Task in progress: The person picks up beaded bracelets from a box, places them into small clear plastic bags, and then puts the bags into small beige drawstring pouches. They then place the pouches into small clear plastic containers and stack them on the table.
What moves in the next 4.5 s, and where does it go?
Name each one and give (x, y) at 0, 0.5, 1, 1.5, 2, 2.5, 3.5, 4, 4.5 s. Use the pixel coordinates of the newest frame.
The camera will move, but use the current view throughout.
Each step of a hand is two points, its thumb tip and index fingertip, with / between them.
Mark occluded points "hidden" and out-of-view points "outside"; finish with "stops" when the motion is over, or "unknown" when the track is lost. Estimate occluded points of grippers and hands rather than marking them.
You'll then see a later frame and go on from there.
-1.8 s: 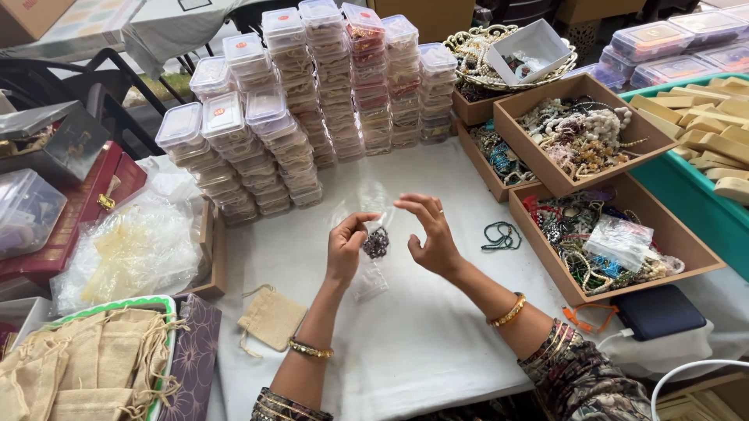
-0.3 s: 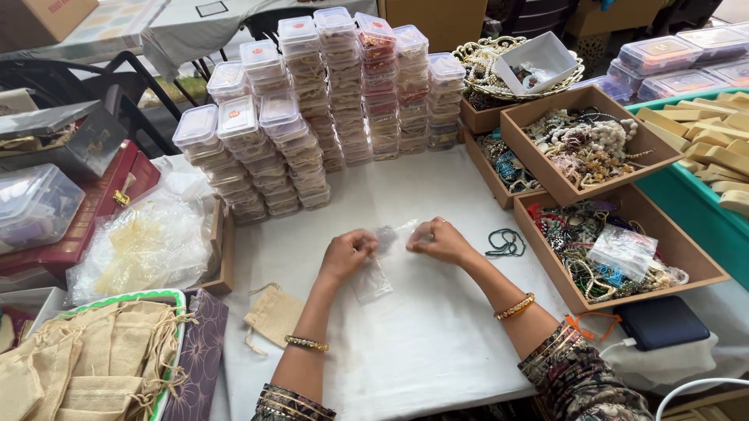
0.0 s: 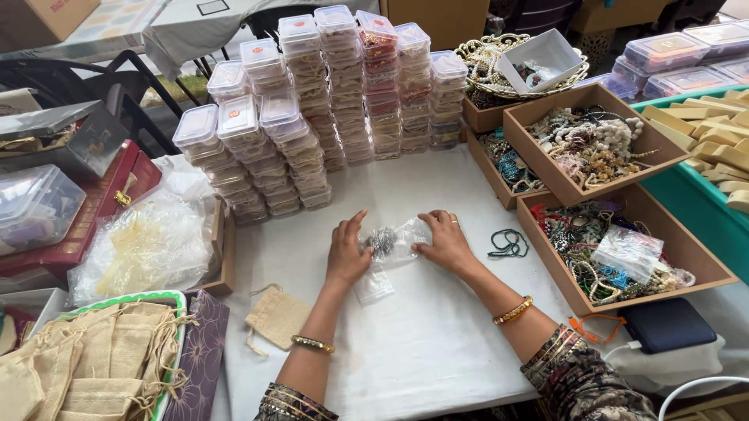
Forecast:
left hand: (370, 249)/(365, 214) (393, 254)/(386, 231) (395, 238)/(393, 240) (375, 245)/(381, 246) (393, 268)/(387, 262) (387, 257)/(379, 236) (386, 244)/(384, 225) (161, 302)/(161, 294) outside/(8, 399)
right hand: (413, 246)/(422, 216) (414, 229)/(420, 219) (411, 236)/(409, 232) (408, 243)/(406, 240) (410, 273)/(418, 266) (404, 254)/(406, 237) (394, 249)/(392, 227) (401, 237)/(405, 229) (401, 239)/(400, 231)

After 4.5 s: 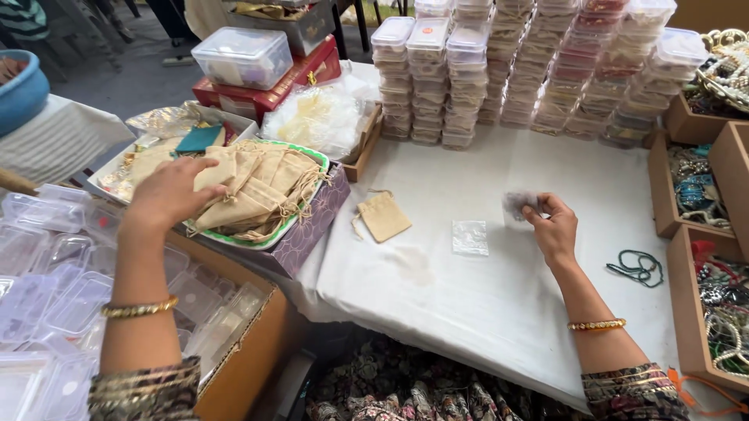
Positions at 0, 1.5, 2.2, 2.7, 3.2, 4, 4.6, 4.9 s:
small clear plastic bag with dark beaded bracelet: (521, 206) (530, 202) (516, 203) (507, 204) (493, 225) (493, 238) (487, 236) (492, 233)
beige drawstring pouch: (214, 171) (421, 206) stops
left hand: (221, 189)/(215, 168) (459, 234)/(467, 207) (466, 224)/(474, 212) (460, 226)/(476, 211) (458, 234)/(476, 206) (464, 242)/(485, 204) (462, 230)/(479, 206) (463, 229)/(480, 202)
right hand: (524, 206)/(527, 199) (526, 212)/(530, 194) (515, 210)/(518, 197) (505, 213)/(513, 188) (503, 227)/(495, 211) (501, 244)/(486, 229) (496, 239)/(487, 218) (500, 233)/(491, 215)

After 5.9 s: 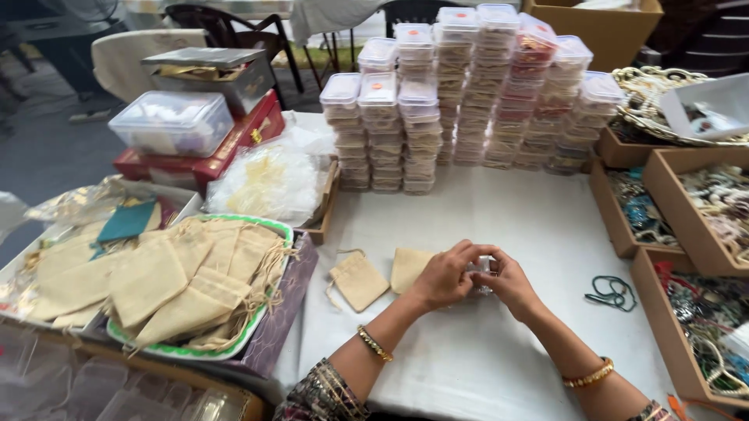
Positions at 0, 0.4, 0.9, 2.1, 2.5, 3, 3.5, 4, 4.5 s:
small clear plastic bag with dark beaded bracelet: (482, 269) (483, 266) (485, 264) hidden (473, 239) (479, 239) (469, 248) (478, 240) hidden
beige drawstring pouch: (414, 269) (414, 269) (416, 264) (451, 274) (460, 263) (468, 259) (454, 268) (475, 277) (492, 288)
left hand: (464, 273)/(496, 247) (463, 310)/(480, 241) (481, 304)/(491, 238) (457, 236)/(461, 237) (450, 228)/(454, 228) (459, 237)/(459, 232) (453, 233)/(456, 234) (462, 240)/(470, 228) (470, 259)/(488, 255)
right hand: (474, 272)/(474, 255) (478, 268)/(483, 248) (478, 269)/(485, 255) (465, 276)/(467, 245) (484, 260)/(491, 245) (504, 248)/(511, 231) (479, 264)/(481, 250) (499, 256)/(513, 241) (510, 252)/(515, 249)

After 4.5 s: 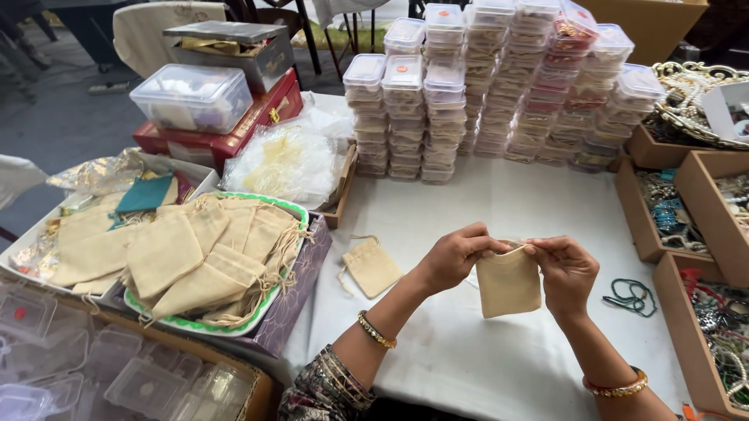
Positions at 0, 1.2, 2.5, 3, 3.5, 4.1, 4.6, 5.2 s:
beige drawstring pouch: (509, 283) (495, 258) (486, 266) (485, 263) (491, 257) (490, 251) (479, 250) (489, 262)
left hand: (489, 251)/(508, 249) (492, 244)/(484, 247) (474, 272)/(470, 263) (479, 262)/(470, 233) (485, 267)/(481, 235) (480, 254)/(476, 230) (482, 260)/(475, 237) (488, 266)/(483, 238)
right hand: (530, 247)/(536, 244) (500, 258)/(503, 246) (497, 270)/(495, 267) (493, 270)/(503, 265) (494, 272)/(494, 245) (506, 255)/(511, 228) (490, 260)/(499, 224) (500, 263)/(485, 255)

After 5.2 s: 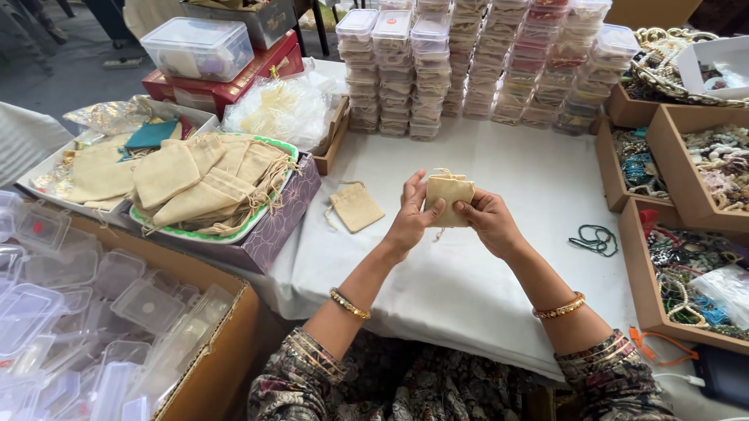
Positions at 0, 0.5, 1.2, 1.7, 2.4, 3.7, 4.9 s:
beige drawstring pouch: (448, 200) (475, 186) (490, 181) (489, 182) (533, 158) (481, 210) (494, 226)
small clear plastic container with hinged lid: hidden hidden (39, 304) (12, 282) (425, 139) (482, 207) (490, 226)
left hand: (444, 200)/(444, 178) (135, 258)/(132, 197) (75, 340)/(25, 281) (46, 308)/outside (415, 160)/(407, 116) (472, 194)/(471, 187) (478, 217)/(490, 213)
right hand: (458, 201)/(447, 196) (481, 188)/(476, 179) (494, 184)/(493, 175) (491, 184)/(491, 174) (534, 163)/(537, 153) (482, 208)/(485, 196) (512, 219)/(516, 201)

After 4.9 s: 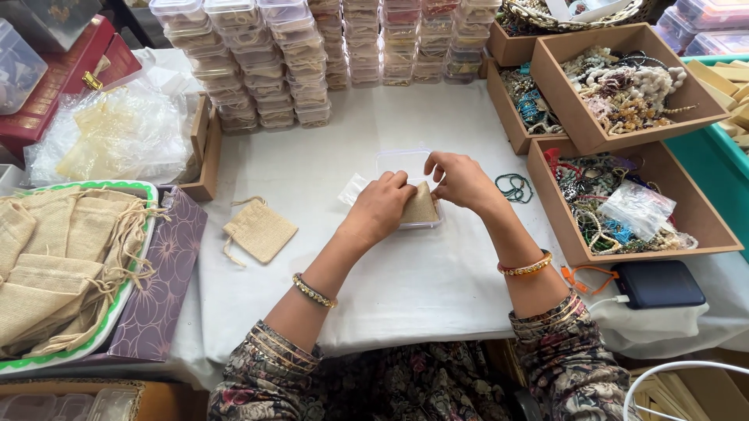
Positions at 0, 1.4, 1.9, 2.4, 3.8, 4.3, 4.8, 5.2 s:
beige drawstring pouch: (419, 206) (413, 209) (416, 209) (416, 208) (417, 211) (414, 210) (378, 151) outside
small clear plastic container with hinged lid: (415, 208) (413, 209) (416, 208) (416, 206) (417, 210) (414, 209) (378, 148) outside
left hand: (401, 202)/(412, 194) (399, 196)/(396, 194) (398, 200)/(392, 152) (398, 201)/(392, 141) (391, 233)/(412, 200) (392, 235)/(410, 198) (364, 173)/(363, 143) outside
right hand: (435, 193)/(433, 173) (432, 235)/(420, 198) (445, 199)/(429, 195) (444, 204)/(453, 171) (442, 231)/(415, 193) (439, 231)/(419, 195) (425, 220)/(416, 152) (420, 190)/(413, 158)

